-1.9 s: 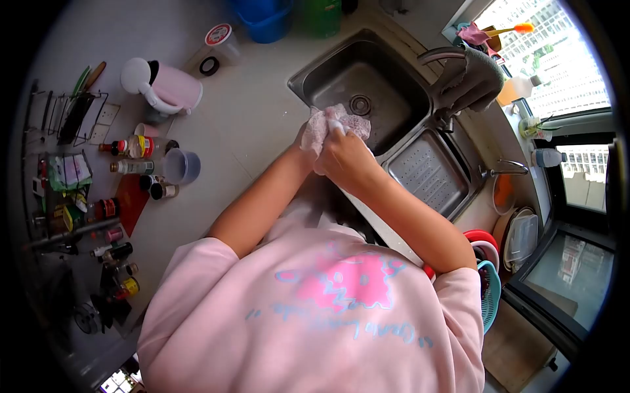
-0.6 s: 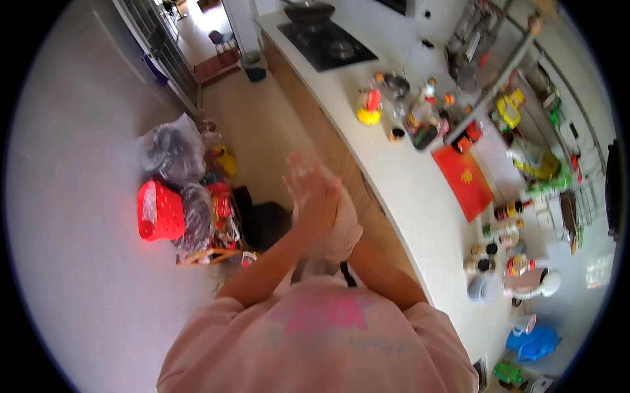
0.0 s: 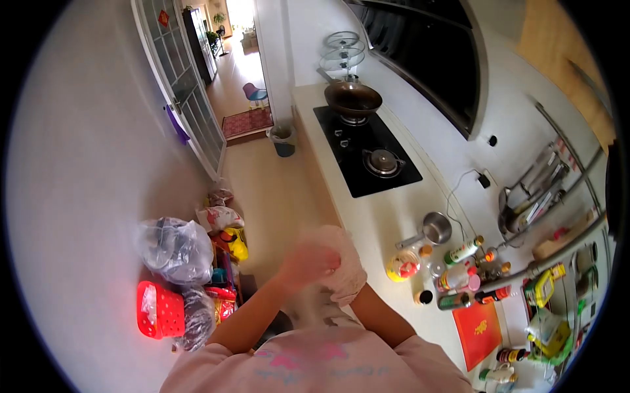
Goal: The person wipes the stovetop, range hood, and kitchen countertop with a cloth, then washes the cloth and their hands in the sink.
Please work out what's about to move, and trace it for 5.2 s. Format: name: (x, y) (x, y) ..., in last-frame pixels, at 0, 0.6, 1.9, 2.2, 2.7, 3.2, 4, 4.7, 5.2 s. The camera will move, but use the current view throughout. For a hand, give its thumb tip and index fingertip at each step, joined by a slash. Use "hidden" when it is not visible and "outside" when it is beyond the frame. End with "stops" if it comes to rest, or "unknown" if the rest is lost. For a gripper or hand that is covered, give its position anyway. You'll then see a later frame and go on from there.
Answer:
pink textured cleaning cloth: (337, 260) (312, 155) (369, 127) (353, 141) (356, 167) (349, 157) (356, 177) (352, 159) (351, 155)
left hand: (318, 248)/(330, 247) (303, 133)/(294, 121) (359, 6)/outside (348, 22)/(348, 8) (330, 82)/(335, 83) (328, 95)/(332, 99) (337, 118)/(340, 122) (326, 121)/(329, 124) (329, 125)/(332, 118)
right hand: (317, 247)/(321, 231) (293, 142)/(294, 140) (383, 115)/(389, 120) (362, 134)/(373, 138) (367, 163)/(370, 168) (347, 156)/(359, 151) (353, 174)/(368, 173) (346, 156)/(353, 148) (348, 155)/(353, 146)

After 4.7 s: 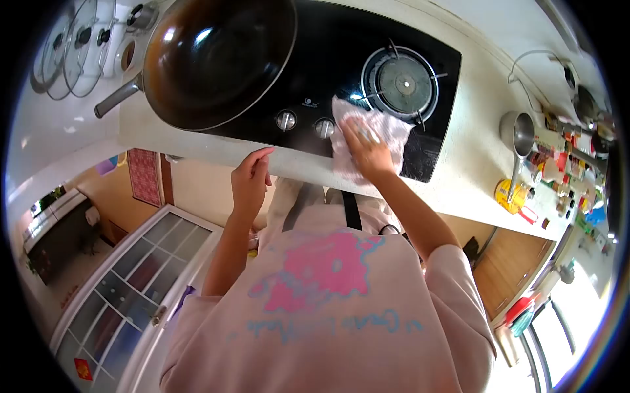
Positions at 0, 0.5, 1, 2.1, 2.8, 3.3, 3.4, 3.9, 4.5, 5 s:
pink textured cleaning cloth: (370, 140) (362, 138) (346, 114) (375, 146) (385, 150) (380, 148) (407, 157) (443, 117) (452, 88) (431, 43)
left hand: (265, 159)/(273, 151) (257, 136)/(239, 119) (271, 134)/(265, 104) (272, 127)/(275, 98) (276, 120)/(279, 94) (276, 120)/(281, 95) (277, 120)/(282, 94) (277, 120)/(284, 94) (278, 118)/(282, 93) (272, 120)/(276, 96)
right hand: (350, 142)/(343, 118) (350, 135)/(337, 113) (337, 112)/(316, 92) (357, 146)/(354, 122) (376, 147)/(367, 124) (374, 143)/(364, 126) (404, 150)/(395, 138) (442, 120)/(442, 93) (447, 70)/(455, 52) (418, 41)/(406, 22)

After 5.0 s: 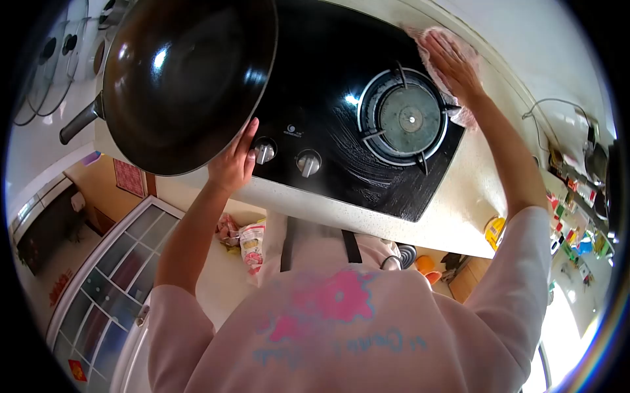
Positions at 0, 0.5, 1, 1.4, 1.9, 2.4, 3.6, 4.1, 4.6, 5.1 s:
pink textured cleaning cloth: (450, 69) (340, 29) (316, 66) (321, 65) (305, 70) (301, 82) (275, 166) (236, 158) (254, 144) (200, 150)
left hand: (249, 150)/(254, 121) (246, 154)/(251, 127) (248, 152)/(252, 123) (250, 154)/(253, 126) (250, 152)/(254, 125) (250, 152)/(246, 124) (210, 172)/(213, 153) (225, 173)/(233, 153) (250, 142)/(271, 134) (208, 151)/(205, 131)
right hand: (434, 63)/(424, 39) (299, 24)/(278, 3) (288, 59)/(286, 27) (288, 78)/(312, 41) (285, 72)/(291, 43) (274, 79)/(269, 51) (267, 192)/(264, 176) (230, 188)/(230, 183) (316, 208)/(311, 203) (354, 222)/(350, 213)

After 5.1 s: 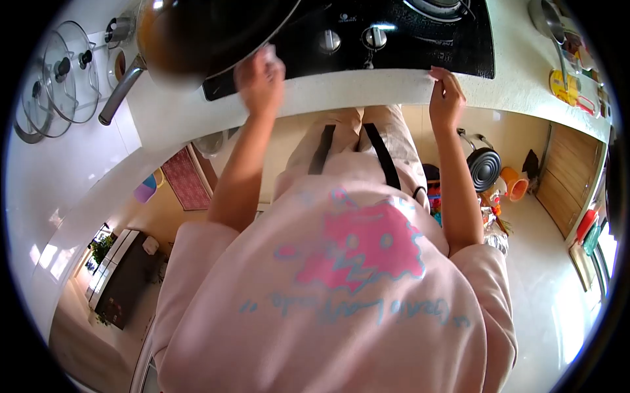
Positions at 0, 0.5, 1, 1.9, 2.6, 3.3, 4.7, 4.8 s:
pink textured cleaning cloth: (262, 67) (215, 83) (236, 75) (488, 73) (488, 54) (498, 44) (537, 70) (545, 62)
left hand: (271, 65)/(261, 47) (233, 72)/(227, 64) (250, 68)/(243, 57) (491, 93)/(504, 77) (498, 67)/(500, 44) (510, 60)/(511, 38) (533, 69)/(531, 67) (546, 56)/(539, 56)
right hand: (443, 79)/(435, 73) (441, 77)/(434, 72) (441, 82)/(433, 76) (520, 85)/(515, 81) (525, 87)/(521, 84) (529, 92)/(526, 88) (545, 80)/(550, 62) (544, 71)/(541, 49)

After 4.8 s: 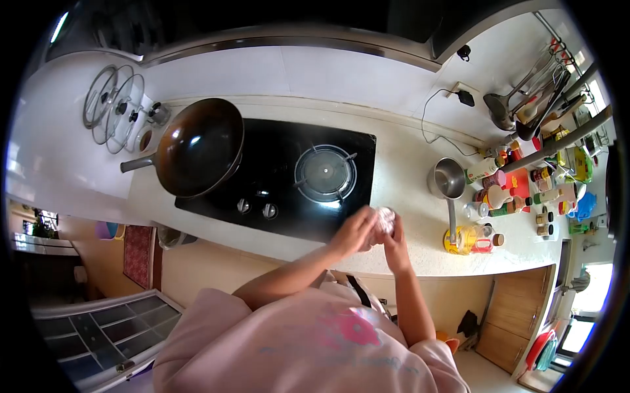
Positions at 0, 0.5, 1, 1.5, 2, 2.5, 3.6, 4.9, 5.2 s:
pink textured cleaning cloth: (382, 223) (310, 186) (352, 143) (411, 67) (309, 44) (366, 52) (278, 44) (177, 61) (168, 62)
left hand: (376, 217)/(376, 220) (293, 163)/(289, 152) (289, 169)/(296, 156) (226, 195)/(229, 181) (231, 193)/(237, 188) (235, 199)/(241, 194) (190, 207)/(197, 200) (147, 202)/(151, 198) (140, 211)/(144, 207)
right hand: (378, 231)/(388, 213) (348, 171)/(340, 167) (383, 144)/(390, 138) (402, 76)/(411, 58) (299, 41)/(300, 35) (377, 57)/(348, 37) (303, 38)/(265, 30) (187, 60)/(167, 61) (175, 62)/(159, 63)

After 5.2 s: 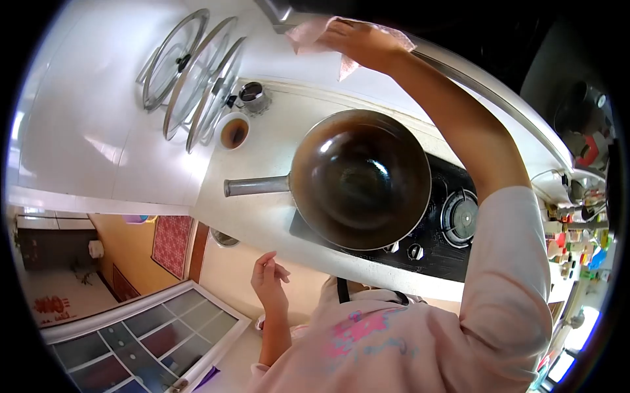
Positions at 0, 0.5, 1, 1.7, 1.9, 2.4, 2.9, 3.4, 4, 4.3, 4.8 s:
pink textured cleaning cloth: (340, 41) (538, 137) (527, 126) (407, 57) (488, 97) (559, 157) (575, 181) hidden hidden (566, 132) hidden
left hand: (271, 260)/(276, 253) (343, 237)/(351, 231) (348, 255)/(355, 248) (335, 258)/(340, 249) (368, 257)/(374, 247) (412, 289)/(416, 279) (409, 314)/(412, 305) (432, 291)/(436, 282) (443, 271)/(445, 267) (439, 277)/(442, 271) (405, 284)/(409, 278)
right hand: (350, 47)/(323, 36) (545, 146)/(544, 128) (532, 133)/(530, 118) (404, 57)/(388, 36) (478, 106)/(484, 82) (558, 157)/(561, 148) (572, 183)/(579, 175) unknown

